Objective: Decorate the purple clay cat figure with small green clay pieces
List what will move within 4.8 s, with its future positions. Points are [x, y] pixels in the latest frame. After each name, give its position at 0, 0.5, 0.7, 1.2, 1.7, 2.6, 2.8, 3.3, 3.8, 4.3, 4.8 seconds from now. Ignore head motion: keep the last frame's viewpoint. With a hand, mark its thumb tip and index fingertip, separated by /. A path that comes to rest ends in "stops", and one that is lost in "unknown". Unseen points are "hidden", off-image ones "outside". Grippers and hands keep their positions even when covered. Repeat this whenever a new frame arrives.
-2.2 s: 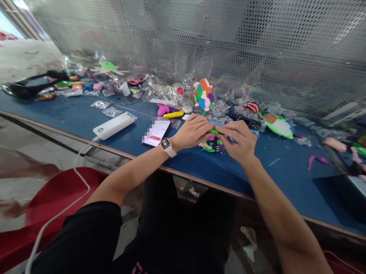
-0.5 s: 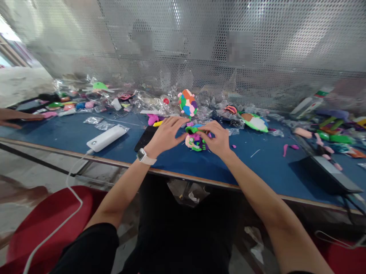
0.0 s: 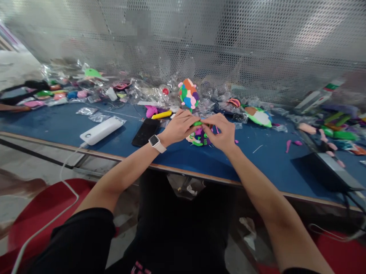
small green clay lump: [197, 124] [195, 126] [178, 113] hidden hidden hidden hidden hidden hidden hidden hidden
left hand: [200, 127]/[199, 121] [196, 125]/[194, 127] [181, 110]/[182, 113] [191, 118]/[193, 122] [192, 121]/[195, 122] [200, 130]/[204, 128] [201, 131]/[200, 129] [201, 131]/[204, 127] [201, 132]/[195, 133] [201, 131]/[200, 130] [200, 130]/[201, 127]
right hand: [203, 125]/[199, 123] [202, 125]/[199, 125] [228, 111]/[228, 105] [207, 119]/[202, 116] [203, 123]/[201, 121] [200, 131]/[198, 116] [200, 131]/[199, 117] [200, 132]/[199, 116] [196, 136]/[196, 120] [199, 134]/[200, 117] [200, 132]/[203, 116]

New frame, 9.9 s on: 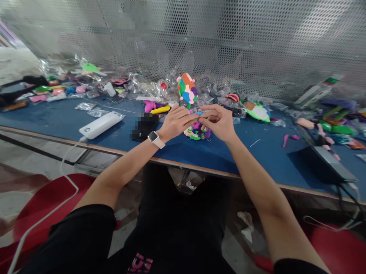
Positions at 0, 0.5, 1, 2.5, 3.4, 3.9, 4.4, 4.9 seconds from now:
left hand: [197, 121]/[197, 117] [198, 122]/[197, 118] [197, 121]/[197, 118] [187, 134]/[186, 133] stops
right hand: [199, 121]/[201, 110] [199, 120]/[201, 109] [199, 121]/[201, 110] [197, 121]/[196, 118] stops

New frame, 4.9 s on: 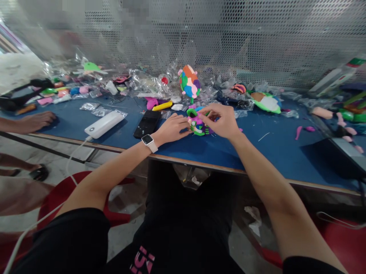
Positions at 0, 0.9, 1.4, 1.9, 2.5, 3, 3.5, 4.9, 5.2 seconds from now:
left hand: [191, 130]/[188, 129] [186, 127]/[195, 113] [179, 121]/[184, 121] stops
right hand: [199, 116]/[198, 114] [190, 126]/[186, 124] [210, 107]/[207, 104] [205, 108]/[203, 106] [198, 116]/[199, 116] [197, 116]/[199, 114] [197, 117]/[199, 119] [198, 115]/[196, 113] [197, 117]/[195, 117]

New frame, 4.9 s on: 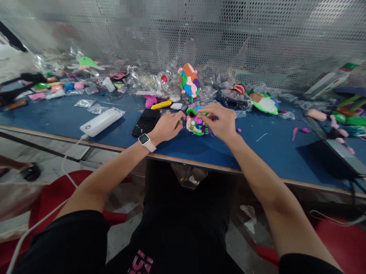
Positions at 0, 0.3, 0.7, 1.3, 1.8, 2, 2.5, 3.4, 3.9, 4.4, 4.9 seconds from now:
small green clay lump: [181, 120] [181, 121] [181, 121] [181, 122] [183, 122] [184, 122] [178, 122] [176, 123] [176, 125] [177, 124] [179, 128]
left hand: [181, 122]/[184, 121] [181, 121]/[184, 121] [181, 122]/[184, 121] [181, 122]/[184, 121] [183, 122]/[186, 124] [184, 122]/[189, 125] [192, 128]/[185, 126] [190, 125]/[187, 127] [190, 128]/[185, 132] [191, 129]/[188, 128] [190, 134]/[190, 132]
right hand: [198, 115]/[196, 113] [197, 116]/[195, 116] [201, 114]/[195, 113] [198, 116]/[194, 114] [195, 119]/[198, 118] [191, 123]/[191, 121] [190, 123]/[184, 120] [190, 127]/[187, 122] [188, 127]/[187, 127] [194, 124]/[191, 122] [202, 114]/[200, 115]

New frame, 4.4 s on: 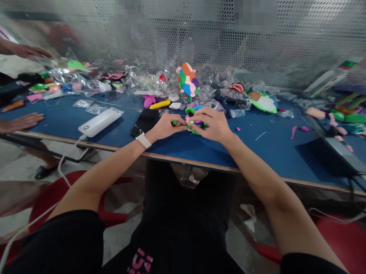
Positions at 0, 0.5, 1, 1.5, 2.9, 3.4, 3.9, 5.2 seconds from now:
right hand: [192, 124]/[190, 121] [200, 113]/[198, 114] [197, 122]/[193, 119] [193, 124]/[190, 124] [194, 124]/[193, 122] [199, 117]/[198, 119] [197, 118]/[197, 120] [195, 120]/[194, 122]

